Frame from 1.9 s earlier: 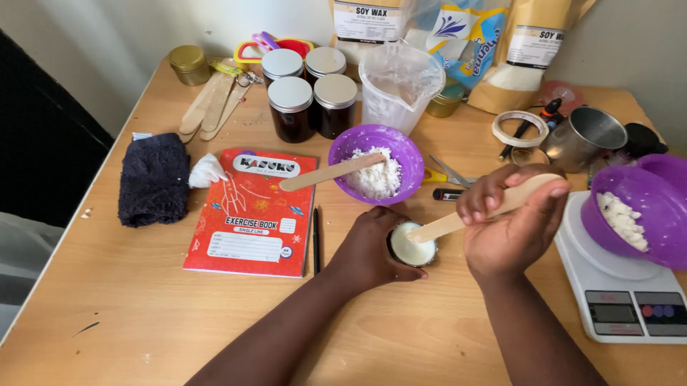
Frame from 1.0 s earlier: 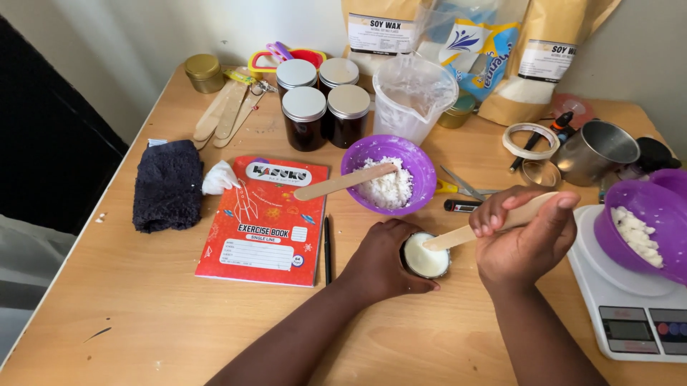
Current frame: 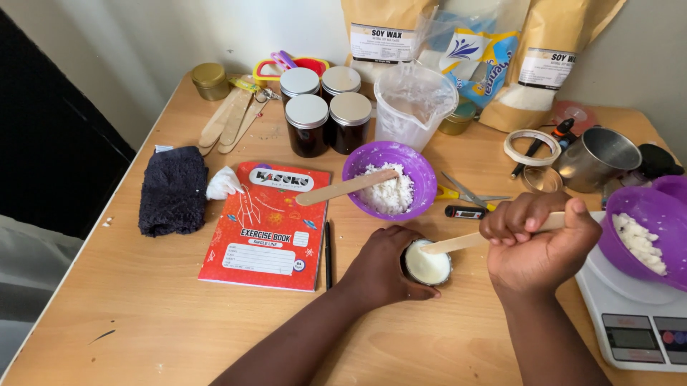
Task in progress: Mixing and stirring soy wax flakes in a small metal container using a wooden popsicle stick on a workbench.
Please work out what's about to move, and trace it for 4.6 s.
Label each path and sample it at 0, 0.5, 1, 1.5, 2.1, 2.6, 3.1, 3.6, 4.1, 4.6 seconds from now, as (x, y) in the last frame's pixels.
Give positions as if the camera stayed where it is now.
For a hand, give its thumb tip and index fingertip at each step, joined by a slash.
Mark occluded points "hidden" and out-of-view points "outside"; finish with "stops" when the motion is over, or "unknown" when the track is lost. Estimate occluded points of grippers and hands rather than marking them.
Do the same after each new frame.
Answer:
wooden popsicle stick: (498, 233) (501, 234) (501, 239) (500, 242) (489, 249) (475, 254) (465, 249) (464, 243) (461, 238) (464, 234)
right hand: (571, 202)/(533, 231) (605, 204)/(546, 235) (613, 225)/(545, 241) (608, 242)/(544, 246) (586, 249)/(525, 258) (555, 269)/(503, 268) (538, 262)/(495, 264) (535, 243)/(493, 252) (531, 231)/(488, 244) (537, 219)/(491, 233)

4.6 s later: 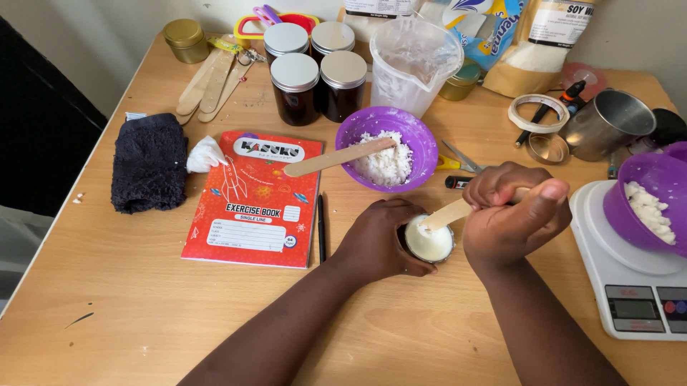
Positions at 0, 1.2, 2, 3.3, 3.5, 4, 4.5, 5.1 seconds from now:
wooden popsicle stick: (471, 206) (485, 187) (512, 206) (466, 211) (463, 204) (466, 194) (473, 184) (493, 196)
left hand: (432, 277)/(431, 222) (433, 278)/(431, 222) (432, 284)/(425, 208) (427, 272)/(431, 219) (426, 273)/(431, 220) (427, 272)/(429, 215) (429, 273)/(431, 218) (414, 270)/(425, 201)
right hand: (560, 186)/(501, 205) (579, 139)/(524, 172) (636, 185)/(556, 205) (538, 207)/(483, 221) (536, 190)/(485, 210) (542, 154)/(487, 183) (553, 126)/(499, 163) (588, 135)/(537, 177)

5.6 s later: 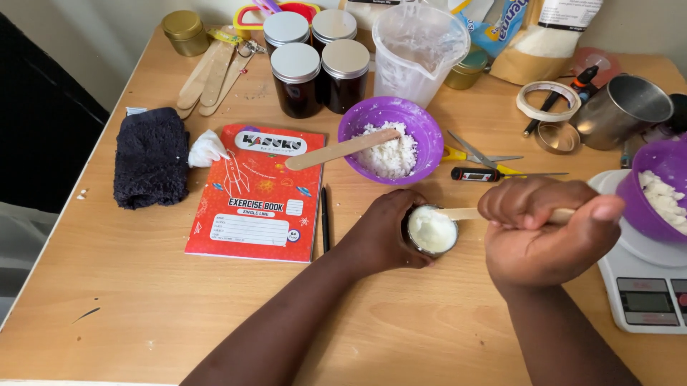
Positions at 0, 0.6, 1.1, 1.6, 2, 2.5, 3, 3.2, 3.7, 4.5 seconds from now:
wooden popsicle stick: (505, 214) (467, 218) (467, 189) (472, 170) (494, 197) (520, 204) (517, 210) (501, 216) (510, 212) (479, 195)
left hand: (431, 268)/(426, 209) (423, 267)/(426, 212) (423, 268)/(427, 210) (425, 268)/(430, 208) (417, 260)/(424, 186) (430, 268)/(428, 209) (431, 268)/(426, 208) (431, 269)/(425, 210) (432, 270)/(429, 208) (429, 267)/(430, 204)
right hand: (617, 209)/(534, 224) (548, 228)/(485, 233) (540, 155)/(486, 186) (544, 96)/(500, 140) (574, 141)/(525, 190) (639, 158)/(556, 199) (643, 201)/(554, 214) (607, 205)/(527, 230) (624, 197)/(543, 217) (576, 181)/(507, 203)

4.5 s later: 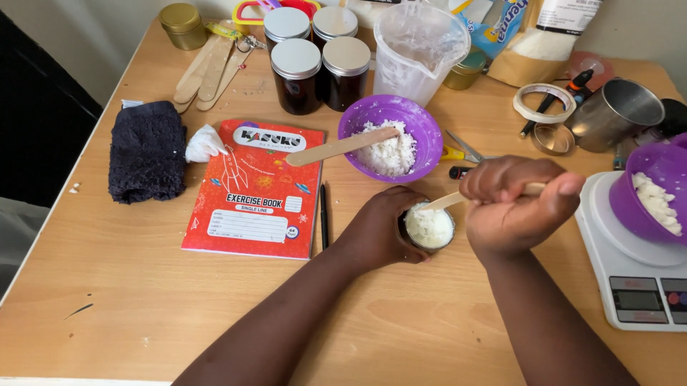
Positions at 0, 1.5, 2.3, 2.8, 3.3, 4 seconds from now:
wooden popsicle stick: (481, 194) (457, 224) (471, 180) (493, 182) (505, 213) (474, 198)
left hand: (428, 266)/(429, 204) (420, 261)/(418, 202) (419, 263)/(420, 203) (415, 254)/(428, 203) (427, 255)/(424, 201) (423, 258)/(419, 201)
right hand: (578, 180)/(508, 202) (529, 251)/(476, 250) (549, 140)/(493, 172) (579, 124)/(531, 168) (615, 213)/(531, 223) (550, 186)/(493, 207)

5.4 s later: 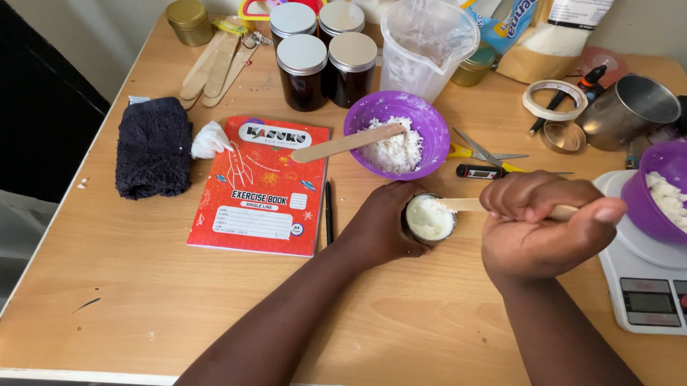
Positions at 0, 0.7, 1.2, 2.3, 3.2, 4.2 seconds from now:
wooden popsicle stick: (508, 208) (483, 187) (489, 164) (479, 211) (485, 168) (500, 210)
right hand: (620, 213)/(536, 219) (573, 165)/(510, 188) (561, 95)/(529, 139) (562, 229)/(503, 231) (550, 96)/(519, 133) (592, 220)/(523, 227)

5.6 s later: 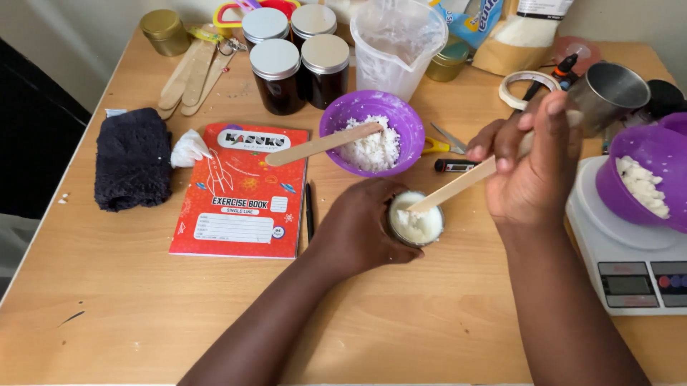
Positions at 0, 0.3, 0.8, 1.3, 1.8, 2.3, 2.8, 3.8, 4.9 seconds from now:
small metal tin of white wax: (414, 219) (383, 128) (376, 122) (368, 114) (363, 118) (364, 117) (362, 123) (364, 127) (355, 123)
wooden popsicle stick: (494, 164) (482, 136) (464, 135) (414, 173) (433, 157) (474, 148) (464, 151) (460, 155) (449, 168)
left hand: (419, 258)/(412, 198) (366, 148)/(381, 92) (346, 142)/(379, 87) (349, 124)/(371, 90) (348, 120)/(365, 91) (342, 128)/(366, 84) (365, 129)/(389, 101) (372, 126)/(396, 105) (352, 124)/(373, 96)
right hand: (560, 103)/(526, 127) (523, 124)/(496, 133) (496, 132)/(490, 132) (421, 181)/(421, 167) (445, 168)/(460, 138) (511, 149)/(529, 135) (490, 149)/(494, 136) (487, 154)/(487, 136) (468, 187)/(472, 155)

